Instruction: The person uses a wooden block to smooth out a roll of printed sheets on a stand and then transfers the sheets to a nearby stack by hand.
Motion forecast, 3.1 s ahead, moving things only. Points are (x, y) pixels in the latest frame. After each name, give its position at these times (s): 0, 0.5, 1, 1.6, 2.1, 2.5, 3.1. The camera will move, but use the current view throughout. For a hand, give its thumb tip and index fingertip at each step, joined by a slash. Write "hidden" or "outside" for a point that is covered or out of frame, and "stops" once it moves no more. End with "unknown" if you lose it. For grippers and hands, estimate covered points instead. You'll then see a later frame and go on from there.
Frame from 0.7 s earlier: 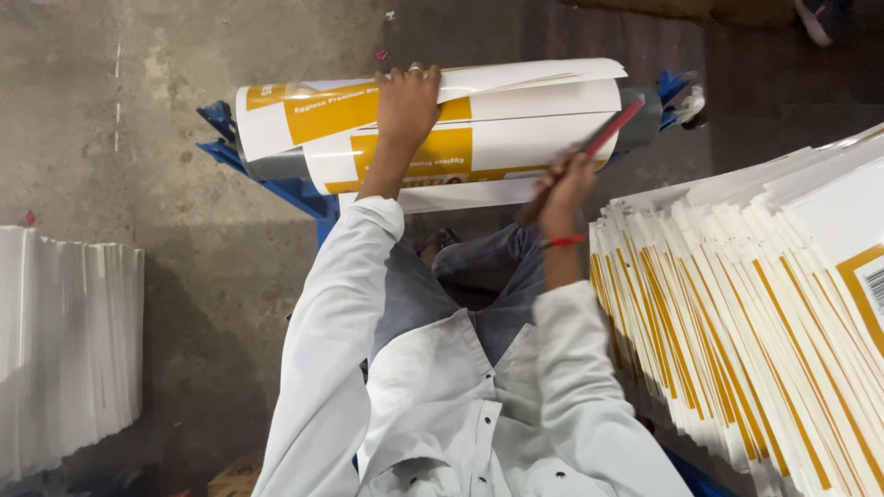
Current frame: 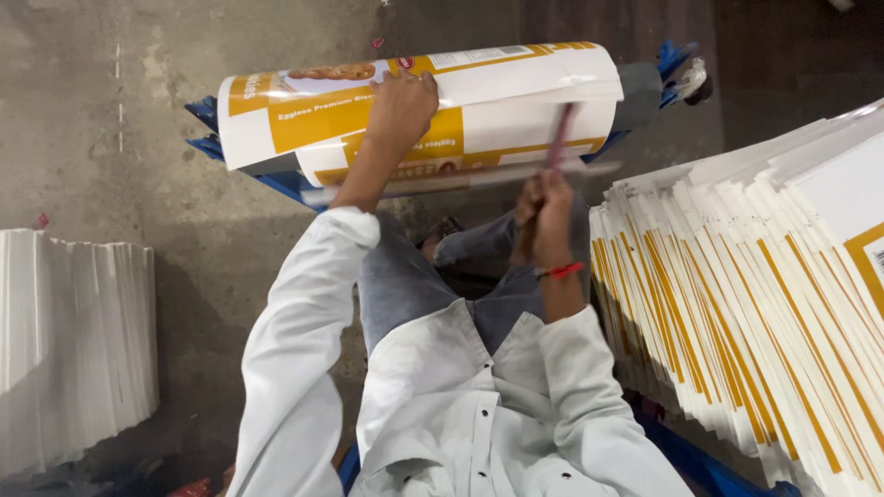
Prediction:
red and brown flat stick tool: (546, 182) (594, 164) (474, 191) (434, 299) (530, 337) stops
bunch of printed cookie box sheets: (421, 105) (427, 110) (423, 111) (426, 107) (432, 124) (441, 142) (492, 176)
left hand: (418, 105)/(421, 81) (423, 97)/(423, 97) (424, 99)/(426, 97) (421, 113)/(423, 110) (443, 147)/(443, 117) (450, 203)/(456, 171) (316, 213)/(300, 203)
right hand: (553, 169)/(538, 178) (598, 156)/(586, 161) (479, 173)/(468, 183) (405, 292)/(404, 287) (638, 202)/(609, 201) (629, 132)/(609, 134) (611, 290)/(613, 267)

